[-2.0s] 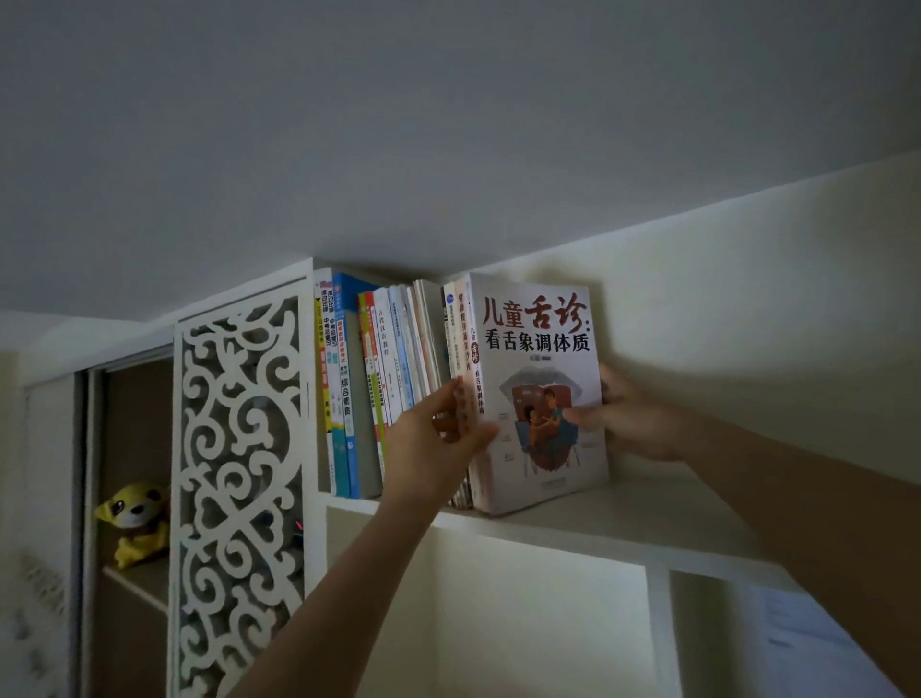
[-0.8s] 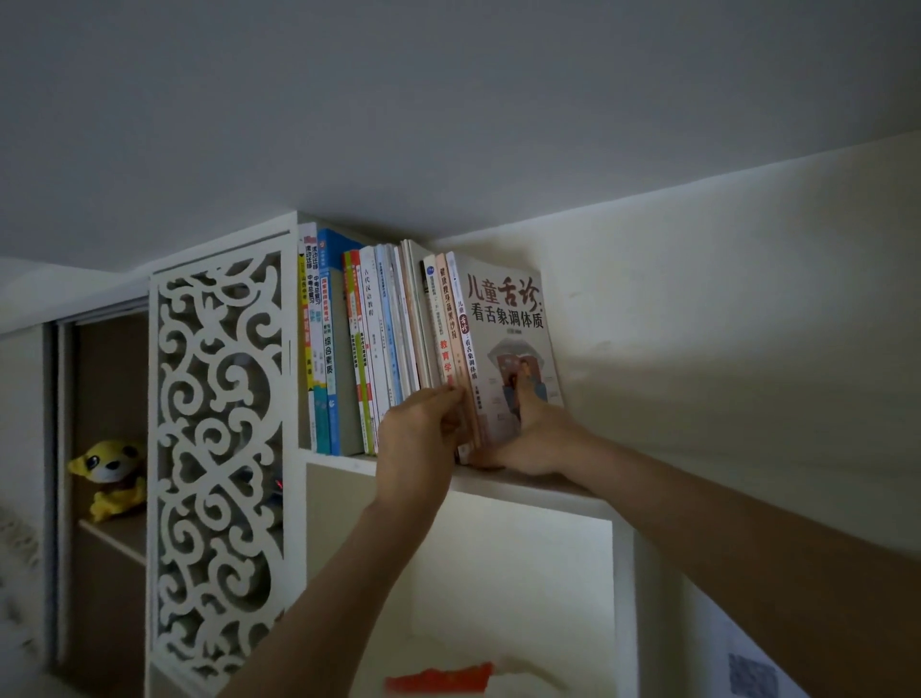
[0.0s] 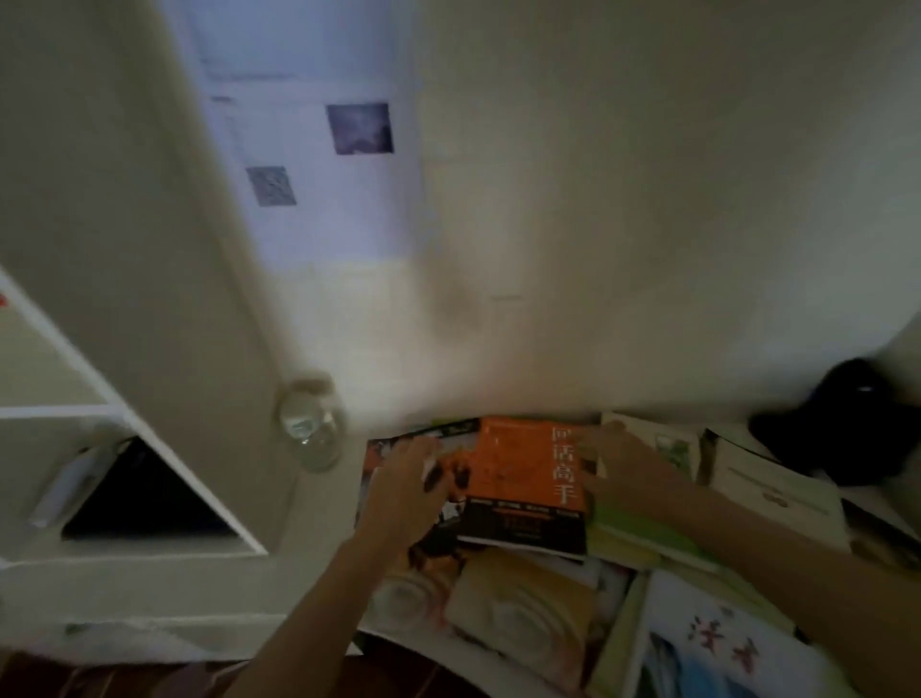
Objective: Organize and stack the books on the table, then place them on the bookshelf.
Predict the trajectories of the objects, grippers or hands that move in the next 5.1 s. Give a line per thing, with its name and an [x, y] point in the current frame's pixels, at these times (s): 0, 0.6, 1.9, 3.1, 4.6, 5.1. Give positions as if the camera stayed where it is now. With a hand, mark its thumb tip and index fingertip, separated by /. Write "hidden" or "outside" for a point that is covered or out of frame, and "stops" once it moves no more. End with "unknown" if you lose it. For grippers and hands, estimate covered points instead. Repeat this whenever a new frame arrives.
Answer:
orange and black book: [525, 484] [512, 470] [495, 483] [684, 470] [747, 500] [686, 485]
black-edged illustrated book: [439, 461] [439, 461] [446, 434] [707, 394] [710, 402] hidden
cream book with red emblem: [777, 496] [777, 496] [777, 496] [777, 496] [737, 583] [625, 434]
left hand: [451, 472]/[444, 449] [484, 479]/[463, 472] [475, 490]/[460, 489] [653, 500]/[623, 451] [726, 508]/[691, 478] [679, 493]/[660, 482]
right hand: [560, 473]/[555, 442] [528, 481]/[552, 464] [522, 490]/[532, 474] [690, 511]/[729, 486] [759, 526]/[769, 521] [702, 510]/[722, 513]

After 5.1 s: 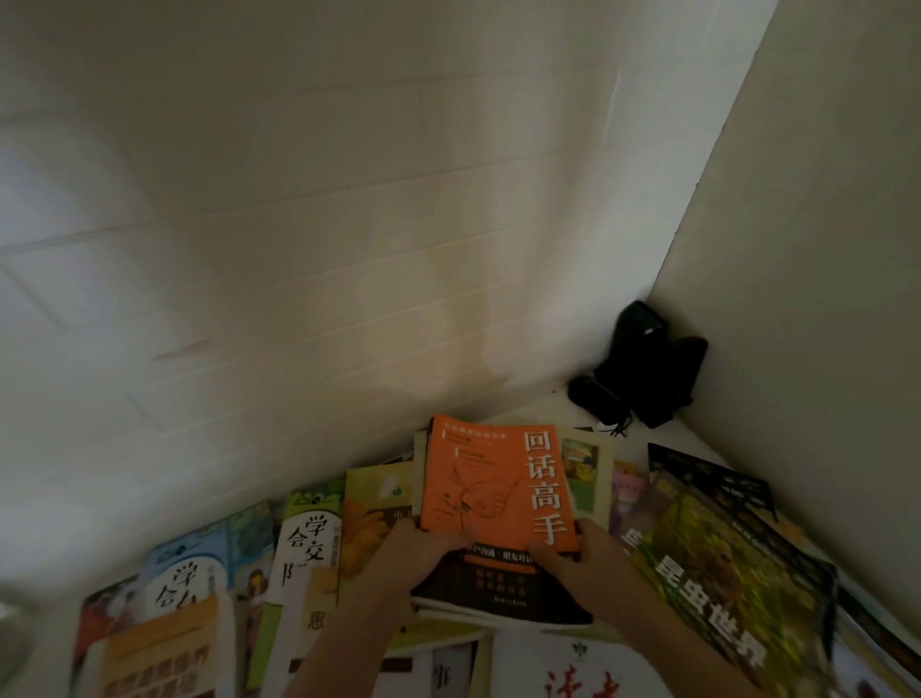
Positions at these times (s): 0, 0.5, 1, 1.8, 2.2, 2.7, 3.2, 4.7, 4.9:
orange and black book: [499, 518] [489, 507] [481, 506] [271, 521] hidden hidden hidden hidden hidden
cream book with red emblem: [420, 475] [506, 377] [495, 406] hidden hidden hidden hidden hidden hidden
left hand: [491, 537]/[474, 519] [448, 557]/[423, 478] [463, 542]/[417, 477] [231, 637]/[180, 547] unknown
right hand: [525, 538]/[548, 527] [504, 536]/[545, 454] [493, 545]/[523, 487] [326, 597]/[371, 479] unknown

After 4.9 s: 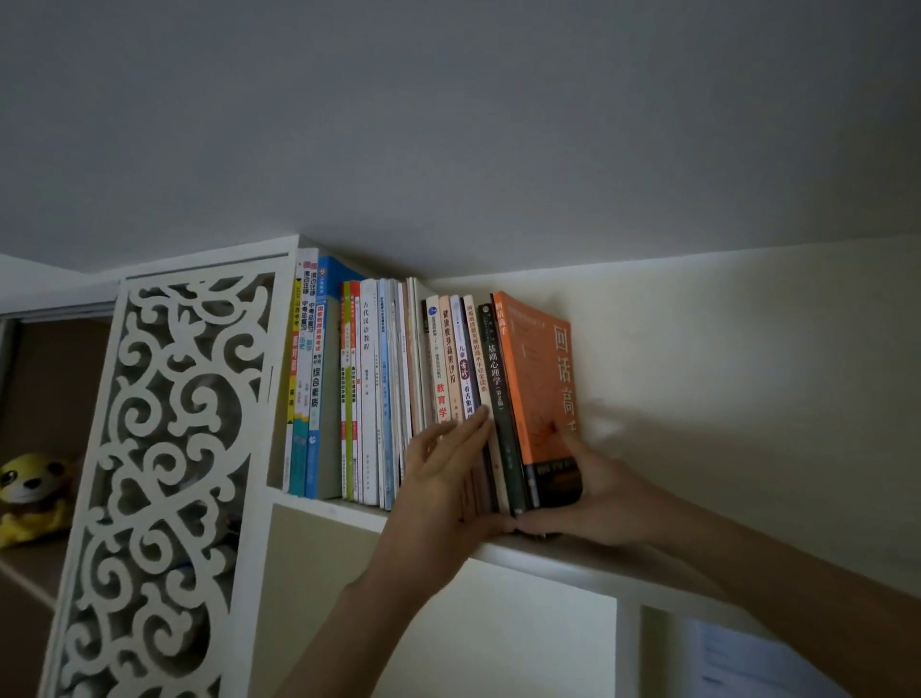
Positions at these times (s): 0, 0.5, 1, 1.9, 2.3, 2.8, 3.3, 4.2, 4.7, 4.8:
left hand: [512, 515]/[493, 409] [499, 517]/[515, 462] outside unknown
right hand: [516, 527]/[518, 414] [611, 527]/[581, 488] unknown

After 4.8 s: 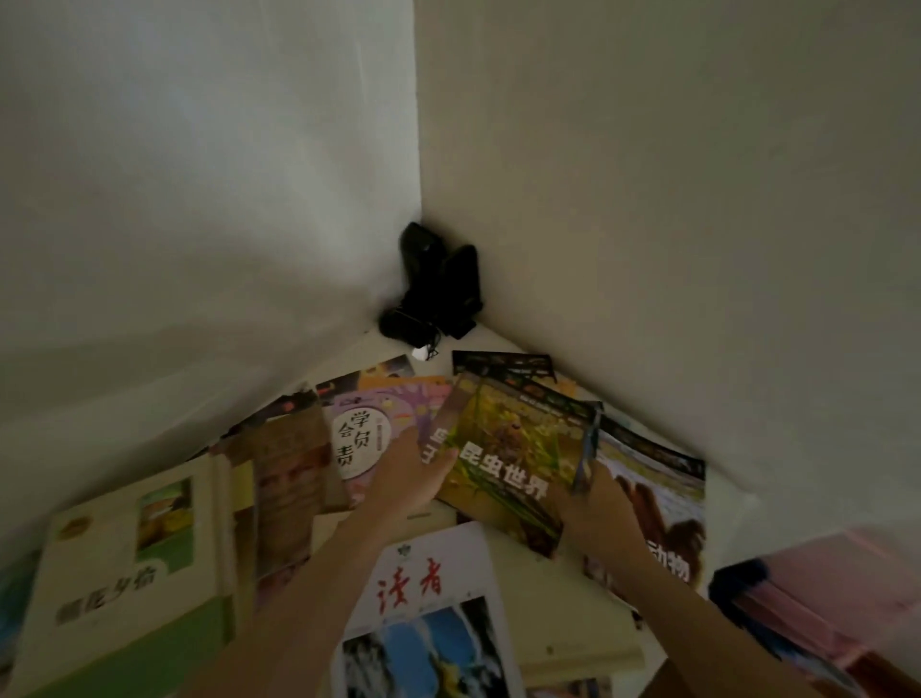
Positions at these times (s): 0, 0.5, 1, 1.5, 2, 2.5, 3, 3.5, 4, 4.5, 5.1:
cream and green Journey to the West book: [223, 525] [223, 525] hidden hidden hidden [60, 518] [83, 518] [31, 492] hidden hidden hidden
cream and green Dawn Blossoms book: [122, 593] [122, 593] [122, 593] [96, 584] [64, 573] [25, 560] [54, 552] outside hidden hidden hidden
yellow sunflower book: [243, 496] [243, 496] hidden hidden hidden [49, 501] [72, 506] hidden hidden hidden hidden
green insect book bundle: [515, 458] [477, 423] [144, 555] [175, 574] [251, 579] [92, 630] [115, 619] [82, 626] hidden hidden hidden
left hand: [457, 443]/[432, 441] [413, 413]/[417, 405] [26, 611]/[36, 605] [117, 597]/[98, 589] [202, 609]/[156, 565] [48, 680]/outside [72, 685]/[9, 625] [55, 690]/outside unknown
right hand: [553, 486]/[562, 477] [507, 456]/[536, 429] [200, 517]/[217, 493] [209, 554]/[230, 555] [268, 595]/[283, 570] [170, 620]/[187, 529] [175, 616]/[176, 553] [142, 614]/[143, 564] unknown

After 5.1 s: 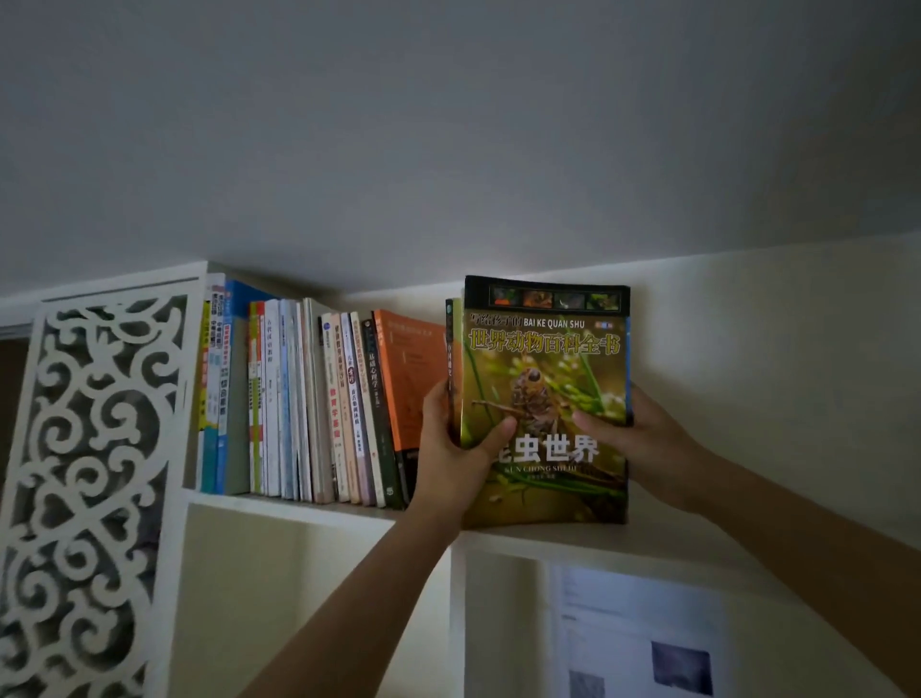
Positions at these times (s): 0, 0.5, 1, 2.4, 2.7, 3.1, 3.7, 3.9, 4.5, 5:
cream and green Journey to the West book: hidden [460, 379] [422, 388] [442, 480] hidden hidden hidden hidden hidden hidden
cream and green Dawn Blossoms book: hidden [467, 379] [432, 388] [452, 479] hidden hidden hidden hidden hidden hidden
yellow sunflower book: [449, 353] [452, 365] [411, 381] [430, 480] hidden hidden hidden hidden hidden hidden
green insect book bundle: [544, 400] [531, 402] [478, 409] [497, 473] hidden hidden hidden hidden hidden hidden
left hand: [515, 426]/[465, 375] [520, 455]/[457, 390] [461, 462]/[418, 409] outside unknown
right hand: [573, 421]/[576, 381] [549, 451]/[552, 407] [496, 445]/[486, 399] outside/[842, 690] unknown

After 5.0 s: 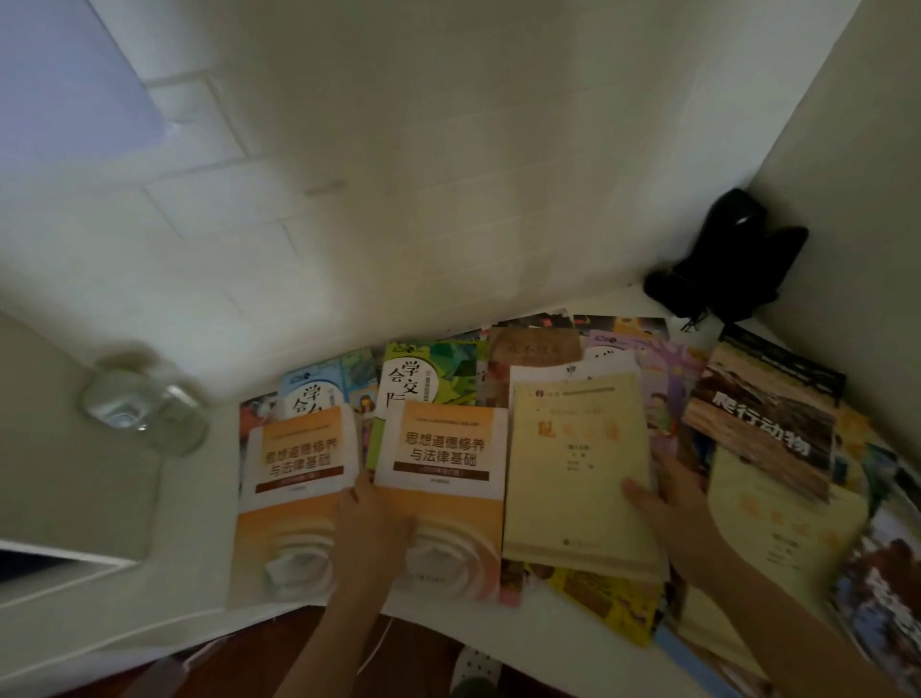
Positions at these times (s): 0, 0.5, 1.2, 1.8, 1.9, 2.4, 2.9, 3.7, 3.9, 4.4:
white Reader magazine with blue picture: [583, 364] [583, 380] [657, 403] [639, 471] stops
pale yellow Modern Chinese textbook: [583, 472] [589, 486] [594, 566] [549, 612] [549, 612] [549, 612] hidden hidden hidden hidden
orange and white textbook: [439, 501] [445, 489] [584, 466] [583, 469] [583, 469] [583, 469] [583, 469] hidden hidden hidden
orange and white textbook: [292, 504] [292, 504] [292, 504] [309, 507] [309, 512] [424, 434] [592, 479] stops
pale yellow Modern Chinese textbook: [770, 554] [770, 554] [770, 554] [770, 554] [770, 554] [770, 554] [770, 554] [744, 576] [745, 583] [701, 528]
land animals book with camel cover: [885, 597] [885, 597] [885, 597] [885, 597] [885, 597] [885, 597] [885, 597] [876, 592] [889, 600] [760, 620]
left hand: [413, 515]/[364, 477] [406, 481]/[395, 458] [380, 458]/[361, 446] [317, 555]/[243, 555] [297, 556]/[240, 559] [376, 475]/[354, 442] [529, 517]/[508, 467] [745, 577]/[717, 546] [758, 580]/[727, 539] [776, 577]/[742, 597]
right hand: [622, 479]/[627, 437] [628, 481]/[630, 453] [625, 501]/[648, 465] [441, 535]/[455, 483] [421, 547]/[431, 502] [487, 464]/[484, 445] [652, 516]/[654, 502] outside outside outside

